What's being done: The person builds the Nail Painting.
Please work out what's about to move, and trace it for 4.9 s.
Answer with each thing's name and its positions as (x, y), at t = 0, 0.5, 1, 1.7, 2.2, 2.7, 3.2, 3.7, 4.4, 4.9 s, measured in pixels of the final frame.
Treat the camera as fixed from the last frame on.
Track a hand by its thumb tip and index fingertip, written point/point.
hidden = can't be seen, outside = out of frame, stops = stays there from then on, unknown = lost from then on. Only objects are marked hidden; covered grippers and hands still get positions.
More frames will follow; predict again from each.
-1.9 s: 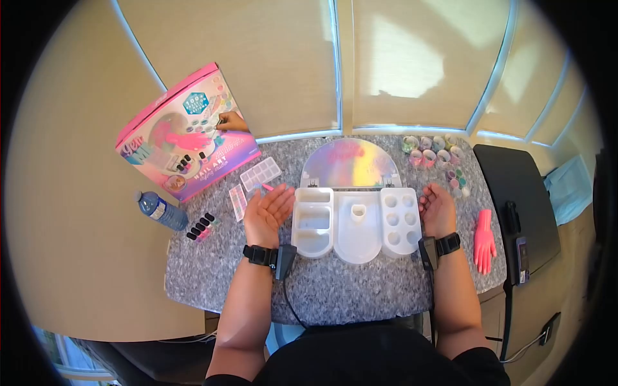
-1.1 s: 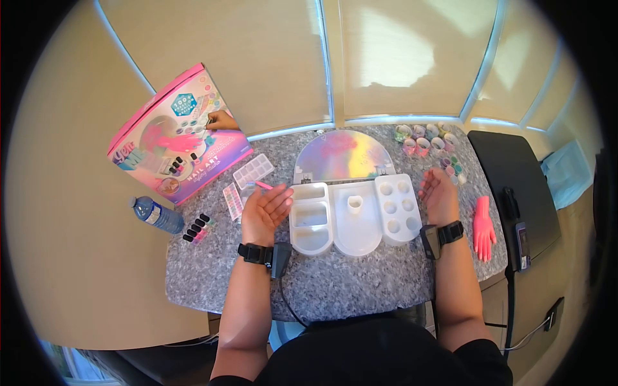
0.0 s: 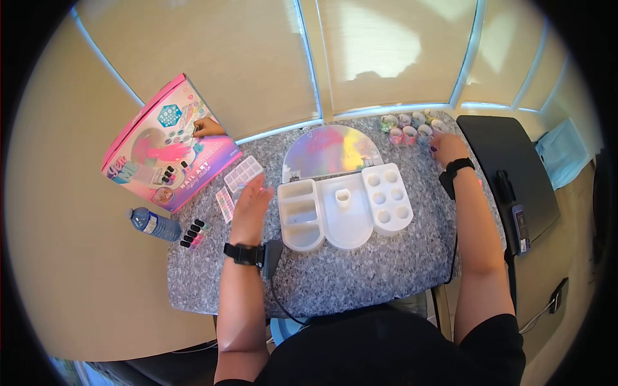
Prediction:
purple glitter pot: (434, 150) (375, 178) stops
green glitter pot: (440, 157) (440, 157) (424, 160) (397, 164) (393, 175) stops
pink glitter pot: (442, 146) (442, 146) hidden hidden hidden hidden (413, 168) (381, 195) stops
teal glitter pot: (447, 154) (447, 154) (447, 154) (447, 154) (447, 154) (447, 154) (447, 154) (447, 154) (442, 152) (410, 181)
left hand: (268, 185)/(261, 173) (277, 190)/(275, 174) (279, 196)/(280, 176) (280, 196)/(281, 176) (281, 195)/(280, 176) (276, 189)/(280, 176) (275, 188)/(280, 177) (279, 195)/(282, 176) stops
right hand: (434, 152)/(434, 141) (379, 182)/(376, 173) (395, 164)/(393, 152) (399, 169)/(401, 159) (395, 179)/(394, 168) (442, 155)/(439, 150) (406, 171)/(405, 157) (381, 195)/(377, 181) (441, 156)/(443, 150) (414, 189)/(412, 177)

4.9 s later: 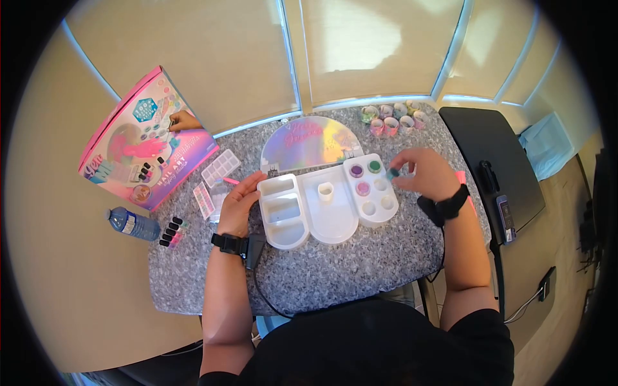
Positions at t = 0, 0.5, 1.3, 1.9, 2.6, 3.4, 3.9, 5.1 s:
teal glitter pot: (393, 173) (381, 182) stops
silver glitter pot: hidden hidden (422, 162) (368, 208) stops
white glitter pot: (434, 155) (434, 155) (434, 155) (434, 155) (435, 154) (389, 202) (388, 202) hidden
lilac nail polish bottle: (167, 244) (167, 244) (167, 244) (167, 244) (167, 244) (167, 244) (167, 244) (273, 235)
left hand: (257, 190)/(260, 170) (258, 189)/(260, 168) (257, 187)/(256, 169) (258, 215)/(239, 191) unknown
right hand: (397, 181)/(395, 169) (387, 189)/(382, 176) (417, 166)/(418, 158) (372, 215)/(370, 204) (437, 158)/(435, 148) (390, 210)/(387, 197) (389, 213)/(389, 196) (382, 225)/(388, 196)

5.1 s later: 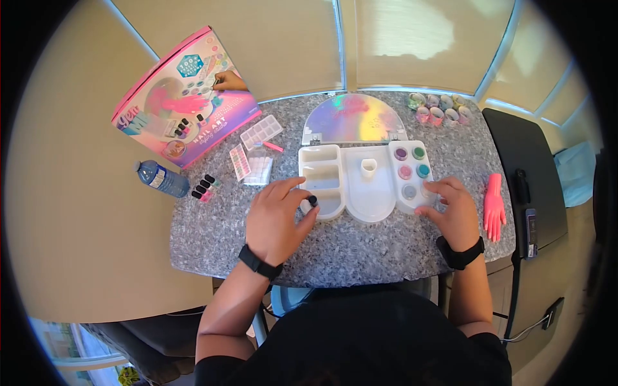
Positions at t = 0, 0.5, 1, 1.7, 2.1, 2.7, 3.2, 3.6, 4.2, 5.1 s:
hot pink nail polish bottle: (200, 197) (200, 197) (199, 199) (321, 198) stops
pink nail polish bottle: (204, 191) (204, 191) (204, 191) (204, 191) (204, 191) (205, 191) (202, 205) (333, 202) (330, 192) (330, 192)
pale nail polish bottle: (208, 186) (208, 186) (208, 186) (208, 186) (208, 186) (208, 186) (208, 186) (208, 186) (237, 196) (315, 220)
left hand: (311, 207)/(307, 196) (295, 202)/(287, 177) (205, 202)/(193, 199) (317, 202)/(317, 191) (313, 200)/(313, 187) (212, 197)/(192, 185) (208, 206)/(198, 204) (331, 206)/(325, 197) (244, 171)/(219, 156) (315, 222)/(313, 206)

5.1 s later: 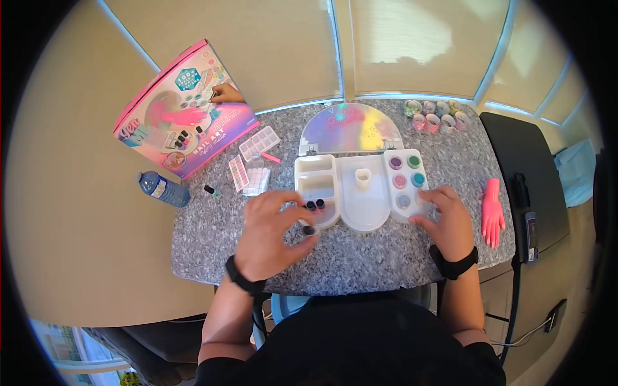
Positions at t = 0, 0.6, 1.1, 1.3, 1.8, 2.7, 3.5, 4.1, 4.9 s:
pale nail polish bottle: (308, 231) (323, 202) (330, 198) stops
mint nail polish bottle: (212, 191) (212, 191) (212, 191) (212, 192) (295, 220) (312, 206) stops
green and silver nail foil rolls: (420, 108) (420, 108) (420, 108) (420, 108) (420, 108) (420, 108) (414, 108) (398, 117) (383, 219)
left hand: (309, 232)/(307, 217) (328, 208)/(324, 196) (250, 184)/(231, 169) (211, 190)/(197, 182) (297, 223)/(292, 209) (286, 200)/(273, 187) (272, 226)/(278, 227) (297, 241)/(302, 236) (324, 238)/(324, 221)

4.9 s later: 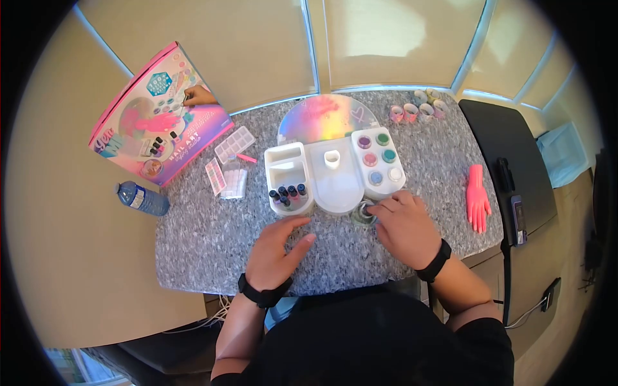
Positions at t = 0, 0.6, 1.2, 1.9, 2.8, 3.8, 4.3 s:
green and silver nail foil rolls: (365, 213) (352, 244) (352, 245) (350, 251) (351, 246) (356, 247) (343, 245)
left hand: (306, 236)/(304, 219) (341, 260)/(346, 247) (344, 257)/(344, 244) (331, 260)/(334, 245) (333, 251)/(333, 246) (335, 254)/(339, 250) (329, 248)/(328, 242)
right hand: (380, 224)/(372, 210) (374, 245)/(362, 239) (371, 255)/(358, 246) (364, 269)/(363, 263) (376, 258)/(369, 254) (373, 266)/(378, 259) (358, 261)/(360, 248)

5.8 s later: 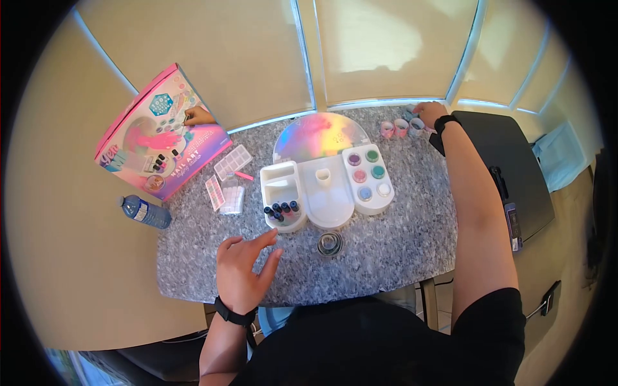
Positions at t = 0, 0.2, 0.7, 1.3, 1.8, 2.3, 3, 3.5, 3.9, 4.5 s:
green and silver nail foil rolls: (330, 244) (330, 244) (330, 244) (339, 252) (339, 252) (337, 251) (339, 251) (339, 251) (341, 253) (346, 253)
blue and gold nail foil rolls: (411, 115) (410, 108) (380, 241) (363, 241) (336, 269) (340, 254) (346, 250) (341, 247) (339, 250) (345, 251)
left hand: (276, 249)/(274, 228) (273, 251)/(270, 231) (293, 254)/(295, 235) (329, 269)/(331, 245) (319, 267)/(329, 258) (311, 254)/(318, 250) (299, 250)/(309, 244) (302, 256)/(309, 253) (311, 267)/(315, 266) (335, 267)/(338, 255)
right hand: (423, 113)/(413, 107) (422, 108)/(413, 105) (402, 250)/(395, 240) (380, 252)/(377, 247) (359, 273)/(351, 263) (360, 276)/(351, 274) (374, 269)/(363, 266) (365, 269)/(357, 265) (360, 271)/(354, 270) (357, 275)/(352, 272)

